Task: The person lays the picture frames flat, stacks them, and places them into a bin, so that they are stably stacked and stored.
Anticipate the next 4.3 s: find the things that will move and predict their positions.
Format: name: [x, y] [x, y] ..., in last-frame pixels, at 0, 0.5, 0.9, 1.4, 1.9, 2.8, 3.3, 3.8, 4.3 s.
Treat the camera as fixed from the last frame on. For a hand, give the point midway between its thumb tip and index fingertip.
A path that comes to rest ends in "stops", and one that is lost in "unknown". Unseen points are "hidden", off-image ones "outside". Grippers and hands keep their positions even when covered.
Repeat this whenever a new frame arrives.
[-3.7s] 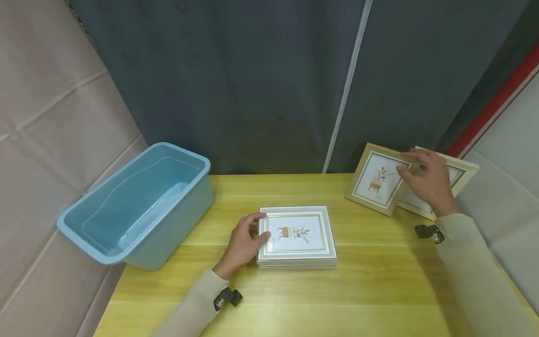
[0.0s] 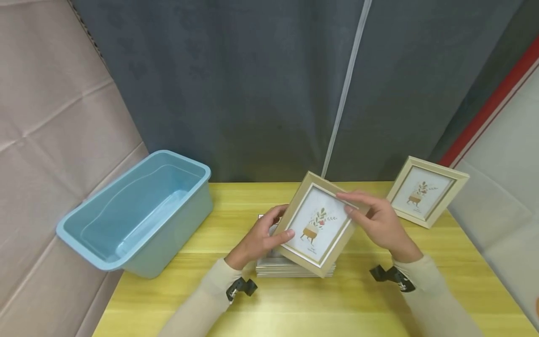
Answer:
tan wooden picture frame: [318, 224] [311, 220] [310, 217] [308, 216] [304, 215] [298, 221] [294, 230] [293, 234] [294, 236]
left hand: [295, 220] [286, 222] [280, 221] [276, 224] [276, 228] [262, 225] stops
right hand: [343, 204] [340, 202] [341, 201] [339, 202] [337, 206] [332, 216] [327, 226] [324, 233] [325, 233]

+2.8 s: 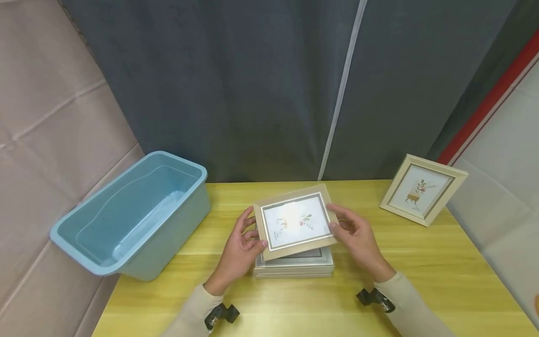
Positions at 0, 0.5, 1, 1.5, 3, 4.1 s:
tan wooden picture frame: [296, 222] [292, 230] [291, 235] stops
right hand: [330, 217] [325, 227] [322, 233] [323, 233] [338, 216] [384, 185]

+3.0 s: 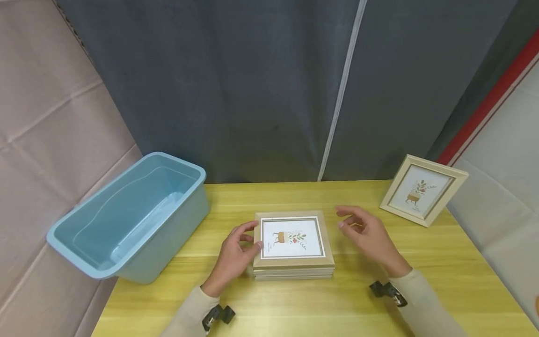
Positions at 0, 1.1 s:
right hand: [338, 217] [384, 186]

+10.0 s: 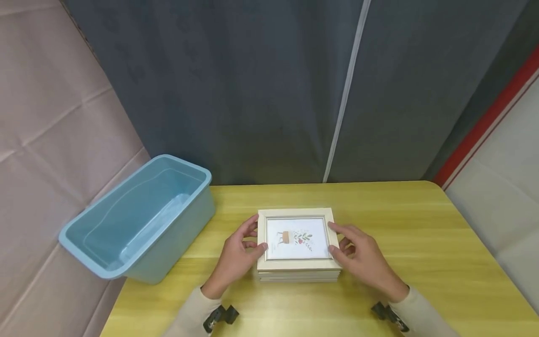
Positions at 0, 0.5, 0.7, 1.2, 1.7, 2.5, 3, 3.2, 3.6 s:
left hand: [262, 230] [262, 232] [263, 232] [248, 225] [203, 213] [113, 223] [82, 236] [80, 242] unknown

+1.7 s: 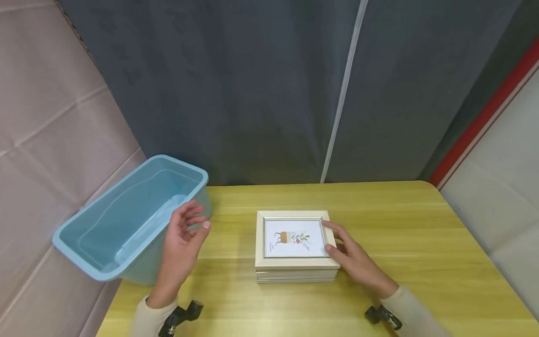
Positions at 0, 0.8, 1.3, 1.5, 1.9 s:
left hand: [201, 213] [109, 224] [76, 238] [75, 244] unknown

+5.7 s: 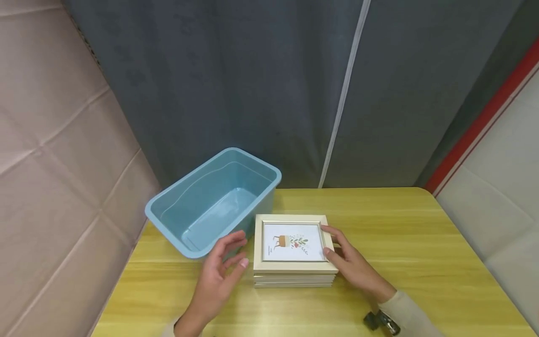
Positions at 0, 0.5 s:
left hand: [244, 248] [254, 243]

